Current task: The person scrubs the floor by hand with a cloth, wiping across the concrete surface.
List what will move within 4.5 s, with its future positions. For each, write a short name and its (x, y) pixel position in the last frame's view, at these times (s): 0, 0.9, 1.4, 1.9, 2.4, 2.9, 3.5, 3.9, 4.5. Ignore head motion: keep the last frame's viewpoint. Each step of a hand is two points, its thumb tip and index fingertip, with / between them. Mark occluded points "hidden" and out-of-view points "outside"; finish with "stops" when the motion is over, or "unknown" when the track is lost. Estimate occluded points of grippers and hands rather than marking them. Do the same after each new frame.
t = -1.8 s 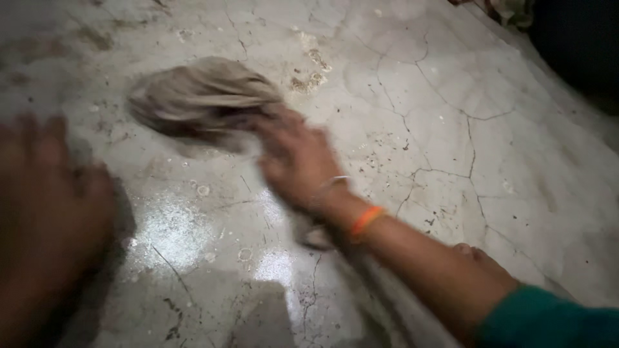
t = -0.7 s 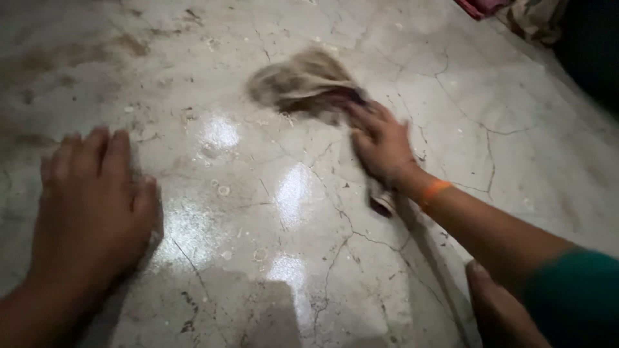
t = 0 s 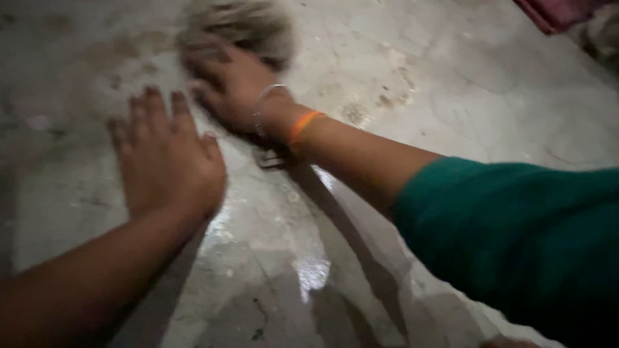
dirty grey-brown cloth: (244, 41) (339, 78) (294, 19) (287, 109) (290, 129) (200, 91) (235, 71) (365, 86) (166, 64)
left hand: (205, 136)/(169, 91) (174, 128)/(130, 85) (186, 129)/(137, 78) (171, 126)/(114, 76) (173, 130)/(117, 78) (93, 87)/(73, 76) (118, 103)/(87, 58) (130, 103)/(100, 53) (95, 79)/(101, 49)
right hand: (196, 90)/(187, 58) (427, 244)/(416, 211) outside/(468, 338) (471, 342)/(467, 326) (269, 152)/(269, 89) (132, 109)/(158, 59) (223, 76)/(218, 34) (338, 75)/(378, 61) (133, 66)/(119, 29)

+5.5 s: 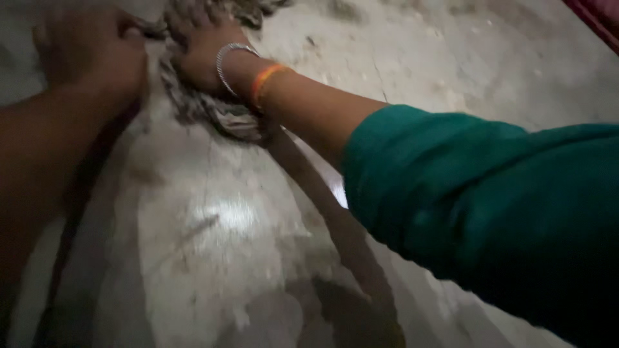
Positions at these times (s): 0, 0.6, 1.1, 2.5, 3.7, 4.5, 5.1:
dirty grey-brown cloth: (215, 63) (298, 23) (281, 21) (279, 61) (252, 55) (356, 38) (295, 64)
left hand: (169, 55)/(156, 41) (150, 48)/(110, 11) (167, 53)/(128, 20) (152, 70)/(144, 65) (170, 57)/(150, 35) (182, 48)/(153, 22) outside
right hand: (207, 64)/(212, 59) (291, 14)/outside (226, 10)/(259, 5) (276, 30)/(285, 43) (242, 61)/(249, 46) (365, 17)/(365, 9) (275, 41)/(266, 24)

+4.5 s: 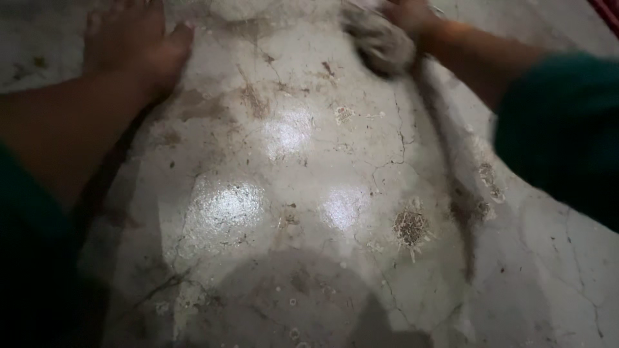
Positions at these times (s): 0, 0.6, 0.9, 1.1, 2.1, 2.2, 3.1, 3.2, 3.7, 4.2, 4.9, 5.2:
dirty grey-brown cloth: (379, 34) (315, 55) (347, 45) (407, 37) (405, 64) (407, 61) (338, 143) (395, 138) (440, 173) (344, 176) (470, 148) (365, 161)
left hand: (192, 21)/outside outside (301, 10)/outside (309, 18)/outside (328, 1)/outside (350, 22)/outside (287, 116)/(281, 96) (291, 117)/(281, 92) (322, 120)/(301, 84) (299, 121)/(286, 88) (327, 122)/(302, 81) (317, 116)/(298, 80)
right hand: (393, 12)/(394, 3) (297, 27)/(288, 6) (338, 29)/outside (404, 25)/(402, 1) (412, 67)/(414, 37) (410, 61)/(413, 27) (337, 156)/(321, 116) (401, 152)/(387, 118) (424, 165)/(446, 134) (316, 188)/(314, 135) (457, 142)/(471, 110) (335, 160)/(339, 115)

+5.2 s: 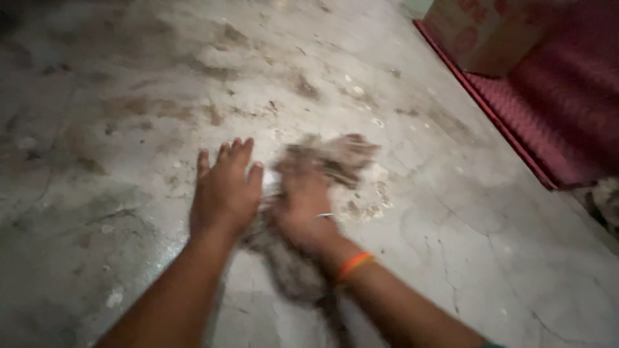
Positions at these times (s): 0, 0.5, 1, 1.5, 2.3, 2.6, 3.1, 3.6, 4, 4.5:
dirty grey-brown cloth: (305, 208) (366, 215) (347, 232) (293, 210) (411, 203) (298, 167) (413, 184) (414, 243) (282, 249) (397, 242)
left hand: (259, 166)/(249, 140) (245, 189)/(237, 151) (234, 192)/(226, 162) (218, 192)/(212, 157) (290, 176)/(284, 150) (272, 165)/(267, 139) (280, 176)/(269, 145) (283, 173)/(272, 145) (275, 173)/(274, 151) (164, 199)/(127, 160)
right hand: (279, 205)/(285, 170) (381, 226)/(374, 197) (318, 226)/(327, 186) (299, 222)/(294, 192) (403, 198)/(413, 175) (273, 170)/(271, 140) (413, 190)/(416, 171) (389, 232)/(402, 228) (229, 312)/(241, 246) (398, 244)/(408, 213)

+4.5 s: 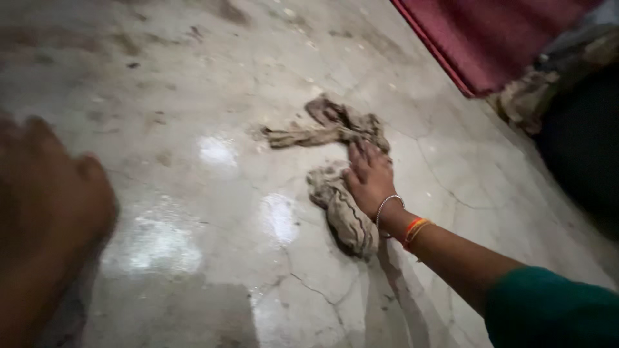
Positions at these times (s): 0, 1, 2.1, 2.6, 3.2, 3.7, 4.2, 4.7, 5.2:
dirty grey-brown cloth: (346, 172) (214, 116) (179, 202) (349, 144) (197, 228) (372, 185) (167, 216) (180, 62) (120, 128)
left hand: (79, 157)/(17, 117) (39, 171)/(10, 139) (50, 157)/(33, 130) (100, 204)/(55, 160) (97, 217)/(69, 176) (116, 223)/(73, 182) (109, 214)/(61, 173) (19, 124)/outside (0, 115)/outside
right hand: (347, 173)/(354, 143) (229, 126)/(207, 95) (180, 221)/(135, 176) (328, 151)/(332, 109) (221, 274)/(166, 239) (374, 221)/(376, 174) (161, 302)/(104, 236) (151, 55)/(141, 14) (90, 162)/(59, 114)

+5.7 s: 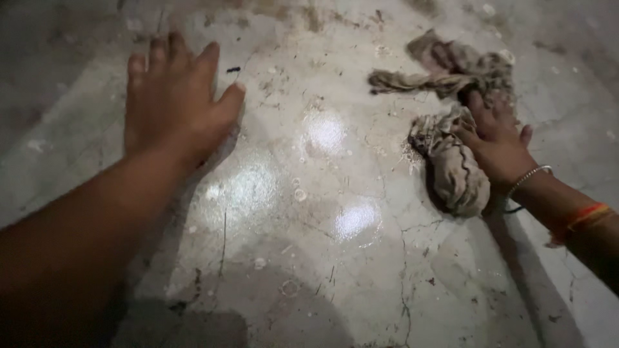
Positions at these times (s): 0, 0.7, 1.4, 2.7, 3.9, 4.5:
dirty grey-brown cloth: (459, 118) (274, 132) (396, 162) (464, 242) (445, 167) (302, 55)
left hand: (236, 88)/(207, 40) (232, 63)/(211, 29) (188, 100)/(177, 55) (308, 207)/(289, 154) (319, 100)/(298, 53) (273, 16)/outside
right hand: (451, 131)/(463, 97) (242, 156)/(232, 101) (365, 164)/(398, 111) (428, 286)/(470, 224) (417, 154)/(458, 111) (281, 55)/(278, 6)

